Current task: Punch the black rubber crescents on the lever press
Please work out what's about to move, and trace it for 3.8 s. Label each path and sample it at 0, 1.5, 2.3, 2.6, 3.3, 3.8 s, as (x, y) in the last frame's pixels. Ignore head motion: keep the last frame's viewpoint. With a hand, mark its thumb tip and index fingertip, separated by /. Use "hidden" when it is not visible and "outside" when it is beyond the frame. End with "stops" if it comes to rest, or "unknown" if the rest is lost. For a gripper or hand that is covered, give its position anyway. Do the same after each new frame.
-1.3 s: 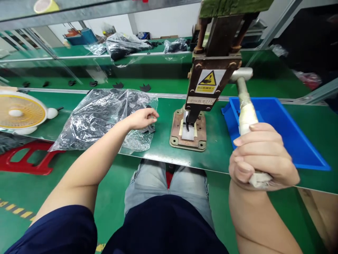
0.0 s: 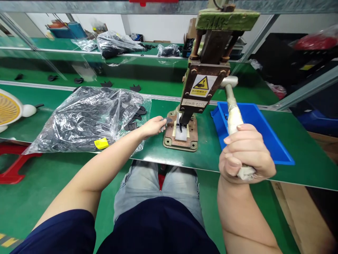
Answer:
tape-wrapped press lever: (235, 120) (235, 119) (246, 117) (309, 55) (321, 50) (321, 50)
black rubber crescent: (181, 127) (181, 127) (181, 127) (177, 125) (180, 154) (178, 145)
black rubber crescent: (166, 123) (173, 125) (174, 126) (169, 126) (166, 153) (165, 146)
left hand: (168, 120)/(164, 125) (179, 123)/(173, 125) (179, 123)/(173, 126) (175, 122)/(168, 128) (173, 152)/(166, 157) (175, 151)/(167, 142)
right hand: (230, 156)/(230, 159) (229, 157)/(233, 161) (255, 146)/(245, 135) (283, 89)/(304, 61) (173, 152)/(174, 153) (177, 153)/(176, 152)

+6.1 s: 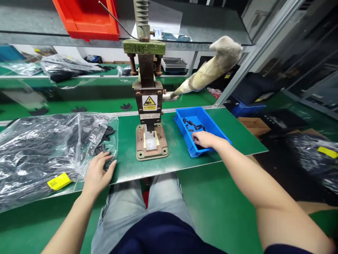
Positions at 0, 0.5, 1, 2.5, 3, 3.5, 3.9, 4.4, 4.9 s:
tape-wrapped press lever: (203, 76) (203, 76) (203, 76) hidden (182, 119) stops
small black strip piece: (194, 138) (197, 129) (138, 168) (147, 134) stops
black rubber crescent: hidden hidden hidden hidden hidden (111, 149) (114, 148) (117, 143) (131, 143)
left hand: (115, 163)/(114, 158) (118, 159)/(115, 152) (143, 172)/(145, 165) (146, 136)/(148, 136) (137, 138)/(140, 135) (105, 152)/(105, 142) (115, 151)/(109, 146) (115, 145)/(119, 143) (134, 136)/(129, 139)
right hand: (194, 143)/(193, 141) (198, 133)/(200, 128) (149, 167)/(151, 165) unknown

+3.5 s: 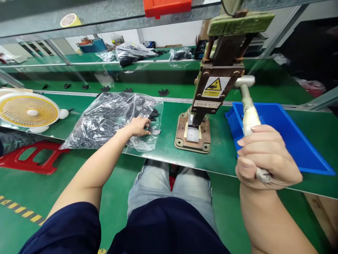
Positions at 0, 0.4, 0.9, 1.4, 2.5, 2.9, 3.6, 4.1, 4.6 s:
black rubber crescent: (154, 131) (157, 131) (162, 128) (173, 131) (192, 129) stops
black rubber crescent: (154, 114) (154, 114) (154, 114) (154, 114) (154, 114) (153, 116) (173, 124) (186, 124) (186, 124)
left hand: (150, 133)/(151, 124) (158, 135)/(153, 129) (159, 129)/(163, 128) (178, 125)/(173, 127) (192, 128)/(191, 126) (151, 122)/(149, 119) (175, 121)/(171, 126) (189, 124)/(183, 126) (190, 123)/(182, 126)

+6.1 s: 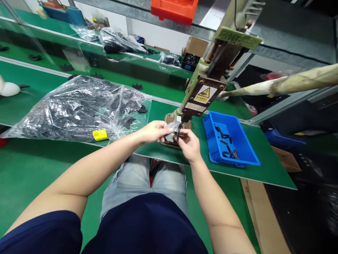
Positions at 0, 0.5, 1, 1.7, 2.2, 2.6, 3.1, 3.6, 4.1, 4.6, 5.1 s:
small black strip piece: (181, 135) (182, 138) (177, 141) (203, 144) (157, 113) (161, 88) stops
black rubber crescent: (178, 133) (178, 137) (172, 141) (199, 143) (157, 115) (161, 90) stops
black rubber crescent: (172, 131) (172, 134) (170, 139) (199, 143) (157, 115) (161, 90) stops
left hand: (176, 129)/(166, 133) (180, 135)/(168, 136) (180, 137)/(170, 140) (167, 137)/(163, 139) (163, 108)/(156, 111) (158, 95)/(156, 93) (121, 132)/(117, 121) (122, 134)/(120, 121) (122, 130)/(118, 121) (120, 128)/(122, 126) (123, 127)/(126, 123)
right hand: (177, 137)/(178, 132) (179, 140)/(177, 138) (178, 144)/(176, 144) (206, 147)/(204, 145) (189, 147)/(189, 139) (189, 149)/(189, 143) (186, 150)/(186, 143) (186, 151)/(185, 143) (182, 149)/(182, 142) (179, 153)/(180, 144) (175, 146)/(174, 139)

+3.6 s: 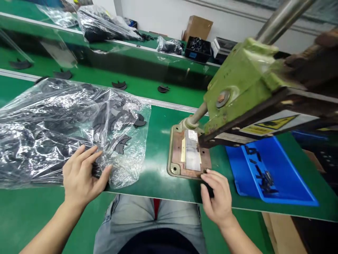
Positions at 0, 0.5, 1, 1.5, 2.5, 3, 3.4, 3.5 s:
clear plastic bag of black crescents: (69, 134) (69, 134) (69, 134) (69, 134) (46, 103) outside (39, 104) (38, 103)
left hand: (110, 166)/(103, 152) (108, 163)/(101, 150) (105, 161)/(108, 155) (109, 157)/(114, 149) outside unknown
right hand: (203, 186)/(202, 177) (198, 184)/(198, 175) (193, 186)/(194, 175) (187, 181)/(185, 170) (110, 150)/(114, 160) (155, 98)/(159, 118) (112, 124)/(120, 143) (100, 132)/(109, 150)

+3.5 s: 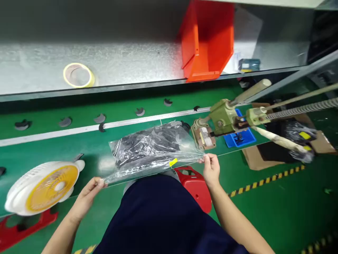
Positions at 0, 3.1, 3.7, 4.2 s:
clear plastic bag of black crescents: (151, 150) (149, 142) (146, 144) (158, 133)
right hand: (207, 156)/(204, 157) (226, 143)/(217, 146) (210, 134)/(204, 139) (218, 127)/(211, 133)

